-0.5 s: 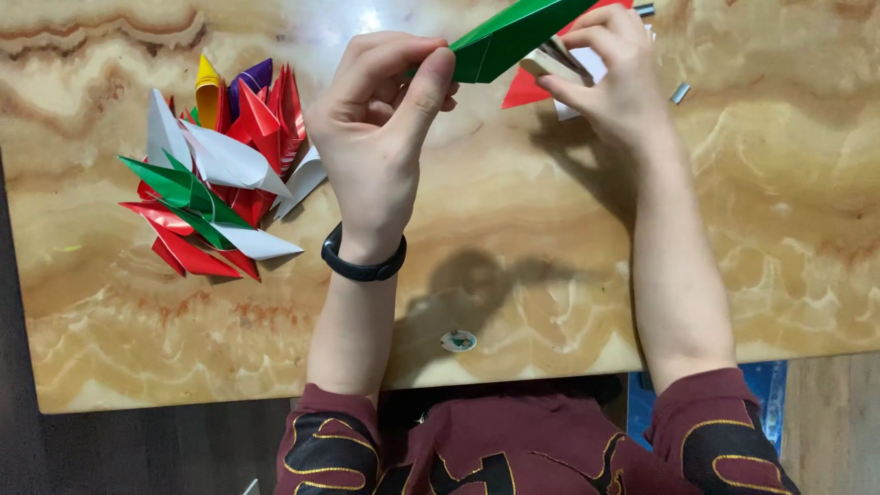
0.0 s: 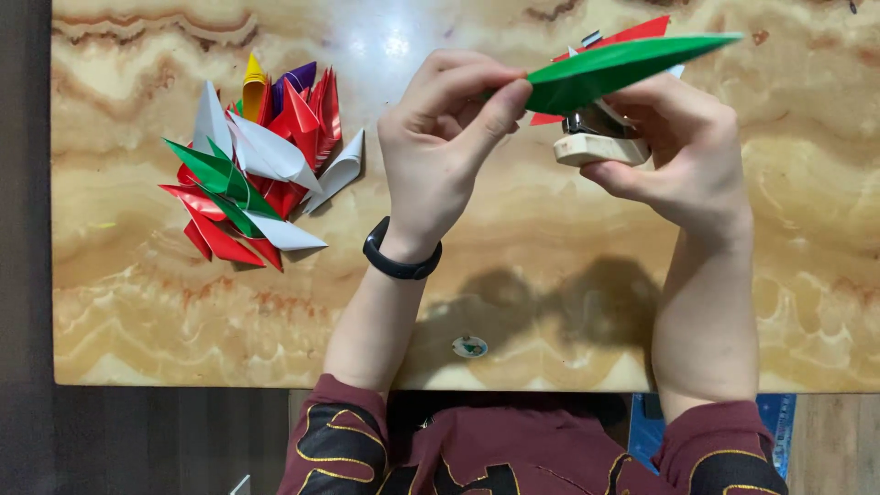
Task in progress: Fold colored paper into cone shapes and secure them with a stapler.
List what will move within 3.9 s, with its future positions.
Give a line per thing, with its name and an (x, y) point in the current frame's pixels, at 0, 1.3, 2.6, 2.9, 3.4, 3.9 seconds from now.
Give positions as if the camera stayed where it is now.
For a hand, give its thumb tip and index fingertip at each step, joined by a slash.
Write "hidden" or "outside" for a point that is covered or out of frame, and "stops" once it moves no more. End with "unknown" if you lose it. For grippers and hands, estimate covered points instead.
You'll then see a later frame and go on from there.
green paper cone: (612, 69) (660, 78) (641, 84) (618, 76) (482, 67) (242, 129)
cream and metal stapler: (600, 136) (618, 137) hidden hidden (576, 119) (574, 115)
left hand: (515, 97)/(514, 79) (574, 172)/(574, 110) (562, 153)/(588, 81) (608, 171)/(598, 79) (459, 88)/(466, 47) (212, 105)/(196, 87)
right hand: (592, 177)/(596, 102) (596, 174)/(618, 113) (573, 162)/(577, 165) (579, 168)/(583, 152) (575, 158)/(573, 127) (606, 126)/(595, 74)

